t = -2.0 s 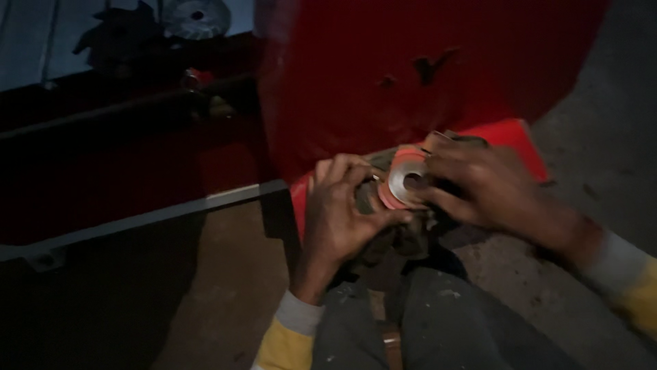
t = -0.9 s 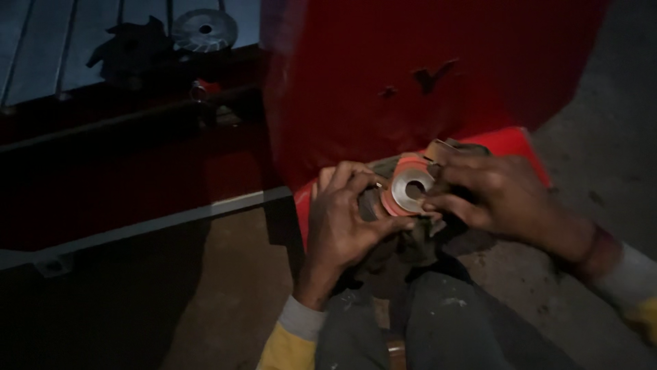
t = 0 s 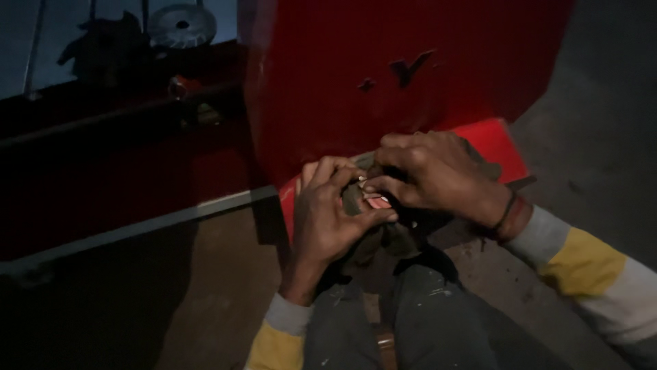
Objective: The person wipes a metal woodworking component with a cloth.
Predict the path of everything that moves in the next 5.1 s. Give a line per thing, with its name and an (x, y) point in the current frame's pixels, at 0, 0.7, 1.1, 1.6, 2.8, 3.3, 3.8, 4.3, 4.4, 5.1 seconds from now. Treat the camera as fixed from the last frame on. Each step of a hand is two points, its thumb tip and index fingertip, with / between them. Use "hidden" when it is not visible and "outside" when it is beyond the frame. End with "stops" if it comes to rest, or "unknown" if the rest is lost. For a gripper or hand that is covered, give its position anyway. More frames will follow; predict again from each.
orange cutter head with silver hub: (383, 195) (393, 184) (392, 177) (396, 179) stops
brown sandpaper strip: (372, 190) (406, 154) (411, 163) (403, 160) (401, 182) (396, 161) (403, 193) (390, 161) (398, 190) (399, 189)
right hand: (383, 186)/(386, 167) (409, 160)/(421, 154) (409, 175)/(422, 163) (404, 162)/(415, 145) (416, 175)/(416, 159) (412, 157)/(420, 149) (414, 173)/(411, 143) (409, 160)/(414, 148) (409, 180)/(416, 171) (404, 181)/(411, 163)

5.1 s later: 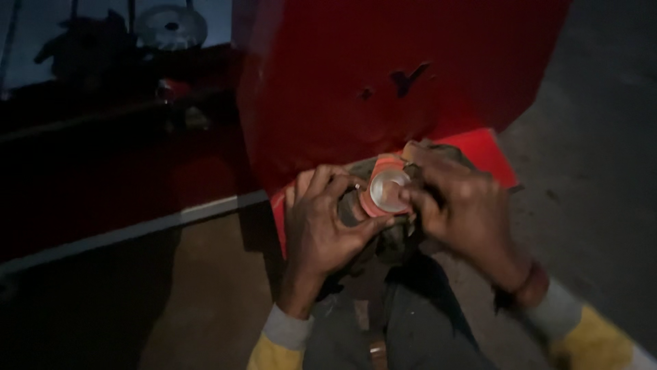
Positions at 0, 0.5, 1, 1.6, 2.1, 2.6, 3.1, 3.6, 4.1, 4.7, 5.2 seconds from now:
orange cutter head with silver hub: (390, 190) (383, 187) (390, 188) (386, 184) (388, 185) (386, 184) (386, 181) (382, 185) (384, 178) (393, 184) (381, 184)
brown sandpaper strip: (396, 196) (381, 158) (397, 200) (391, 177) (384, 160) (393, 176) (380, 158) (390, 181) (378, 154) (379, 203) (364, 189)
right hand: (401, 188)/(408, 170) (399, 158)/(405, 153) (411, 176)/(410, 145) (401, 174)/(413, 171) (400, 163)/(407, 150) (400, 177)/(406, 153) (398, 160)/(405, 149) (399, 179)/(410, 172) (394, 161)/(403, 155) (379, 177)/(382, 164) (384, 188)/(391, 173)

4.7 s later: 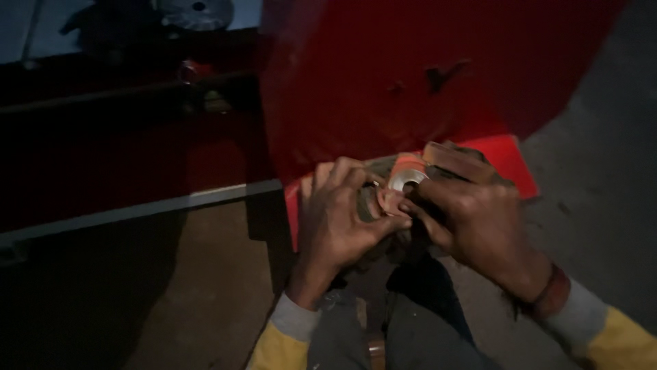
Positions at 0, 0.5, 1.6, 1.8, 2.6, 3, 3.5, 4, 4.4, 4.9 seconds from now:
orange cutter head with silver hub: (408, 185) (396, 184) (397, 181) (397, 179) (393, 193) (397, 185) (403, 180) (391, 193) (392, 192) (403, 165)
brown sandpaper strip: (392, 202) (377, 188) (378, 193) (383, 192) (374, 189) (379, 184) (401, 201) (372, 188) (374, 181) (463, 144)
left hand: (412, 223)/(372, 179) (408, 220)/(374, 179) (405, 219)/(375, 176) (403, 221)/(370, 178) (404, 219)/(373, 175) (402, 217)/(373, 173) (403, 216)/(371, 173) (402, 214)/(373, 172) (406, 214)/(375, 172) (423, 209)/(368, 175)
right hand: (395, 177)/(399, 165) (398, 189)/(405, 174) (401, 195)/(400, 177) (401, 194)/(402, 178) (392, 193)/(395, 176) (398, 189)/(400, 173) (403, 199)/(416, 182) (388, 187)/(393, 172) (390, 182)/(393, 161) (475, 138)/(459, 151)

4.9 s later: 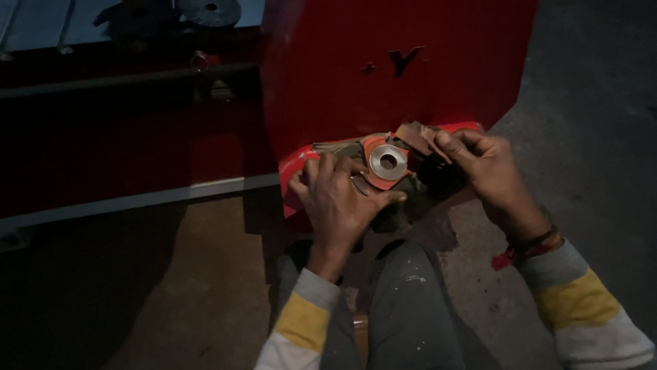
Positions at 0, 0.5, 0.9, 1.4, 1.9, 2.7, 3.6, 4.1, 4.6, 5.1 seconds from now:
orange cutter head with silver hub: (387, 162) (382, 166) (382, 171) (370, 173) (375, 171) (390, 171) stops
brown sandpaper strip: (435, 143) (393, 168) (378, 189) (364, 159) (372, 175) (479, 194) (416, 202) (393, 186) (378, 161) (377, 175)
left hand: (403, 200)/(356, 170) (391, 204)/(356, 179) (384, 210)/(364, 191) (385, 208)/(364, 194) (381, 205)/(362, 190) (392, 207)/(378, 185) (391, 187)/(385, 185) (381, 201)/(384, 169) (384, 225)/(374, 178) (387, 229)/(375, 182)
right hand: (445, 137)/(433, 149) (406, 159)/(411, 162) (385, 183)/(394, 171) (385, 167)/(395, 152) (380, 171)/(391, 153) (477, 203)/(451, 177) (445, 223)/(428, 220) (401, 203)/(393, 175) (392, 202)/(384, 169) (396, 214)/(383, 172)

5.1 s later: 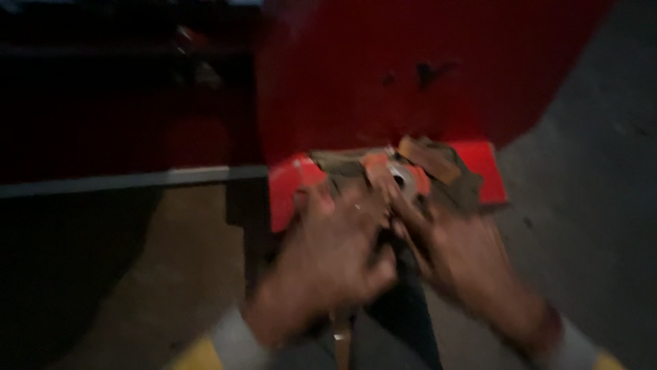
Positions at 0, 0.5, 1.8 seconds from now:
brown sandpaper strip: (382, 182) (376, 163) (388, 185)
right hand: (397, 228)/(388, 177) (383, 214)/(379, 171) (393, 229)/(387, 175)

